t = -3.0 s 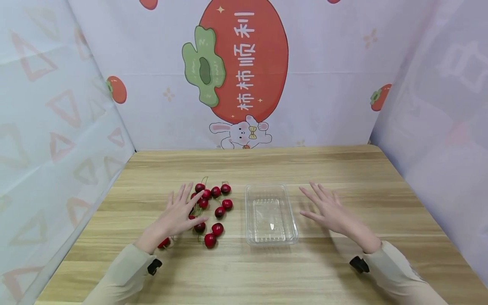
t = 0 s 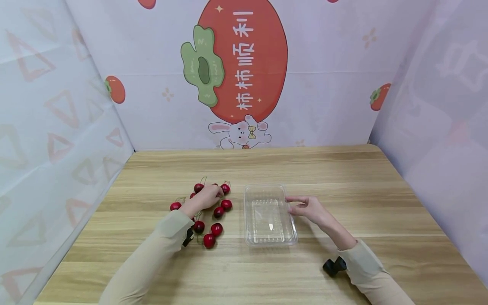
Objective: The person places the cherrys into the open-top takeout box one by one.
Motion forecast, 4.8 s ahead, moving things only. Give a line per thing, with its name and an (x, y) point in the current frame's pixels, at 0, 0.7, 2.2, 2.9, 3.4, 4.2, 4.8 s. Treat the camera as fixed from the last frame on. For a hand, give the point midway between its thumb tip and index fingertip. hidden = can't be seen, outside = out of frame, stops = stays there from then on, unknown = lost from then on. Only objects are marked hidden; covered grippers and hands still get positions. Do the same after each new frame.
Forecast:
pair of red cherries: (223, 208) (226, 211) (232, 192) (243, 192) (251, 195) (254, 201) (255, 201)
left hand: (221, 198) (222, 198) (226, 180) (235, 180) (242, 184) (247, 190) (248, 192)

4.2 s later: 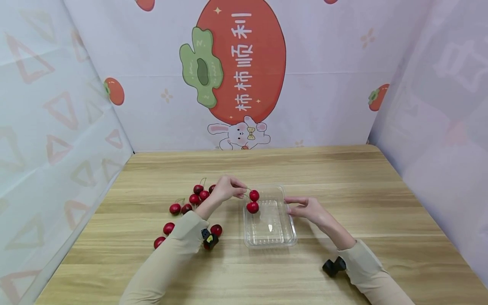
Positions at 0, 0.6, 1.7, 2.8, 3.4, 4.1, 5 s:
left hand: (246, 191) (247, 193) (244, 186) (230, 178) (229, 179) (228, 182) (228, 184)

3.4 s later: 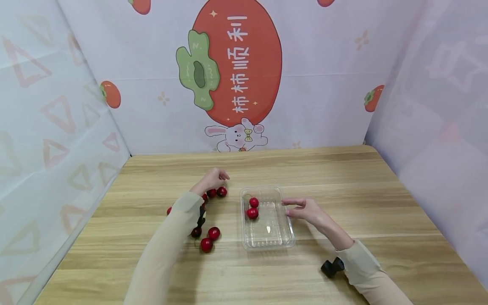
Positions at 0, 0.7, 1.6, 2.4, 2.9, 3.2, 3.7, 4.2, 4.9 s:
pair of red cherries: (217, 193) (217, 193) (217, 193) (217, 192) (218, 193) (219, 195) (225, 194) (228, 190) (233, 187)

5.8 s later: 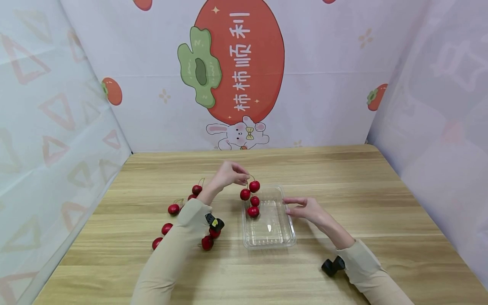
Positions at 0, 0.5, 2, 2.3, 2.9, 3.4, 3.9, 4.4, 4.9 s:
pair of red cherries: (250, 191) (256, 195) (264, 201) (264, 202) (264, 206) (271, 206) stops
left hand: (249, 177) (254, 183) (259, 191) (259, 193) (258, 194) (256, 188) (249, 185) (239, 181) (227, 177)

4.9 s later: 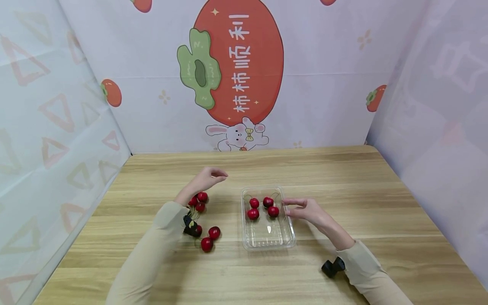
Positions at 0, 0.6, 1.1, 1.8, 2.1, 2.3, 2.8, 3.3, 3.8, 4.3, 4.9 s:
pair of red cherries: (201, 196) (201, 196) (201, 196) (201, 196) (201, 196) (201, 196) (199, 195) (208, 191) (210, 186) (213, 185) (221, 182)
left hand: (226, 178) (209, 176) (203, 177) (201, 179) (201, 180) (201, 181) (200, 183) (200, 184) (202, 181) (205, 179) (211, 176)

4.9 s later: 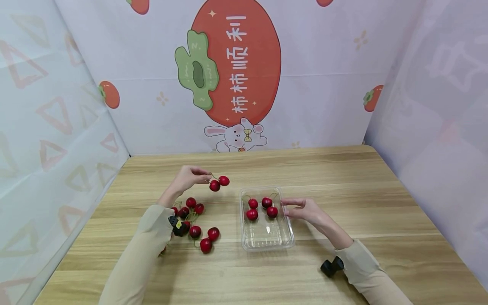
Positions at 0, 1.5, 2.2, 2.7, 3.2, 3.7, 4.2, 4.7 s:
pair of red cherries: (219, 183) (241, 187) (252, 196) (255, 202) (258, 207) (258, 212) (257, 217) (257, 219)
left hand: (210, 176) (232, 179) (244, 187) (248, 195) (251, 201) (252, 206) (252, 209) (252, 211)

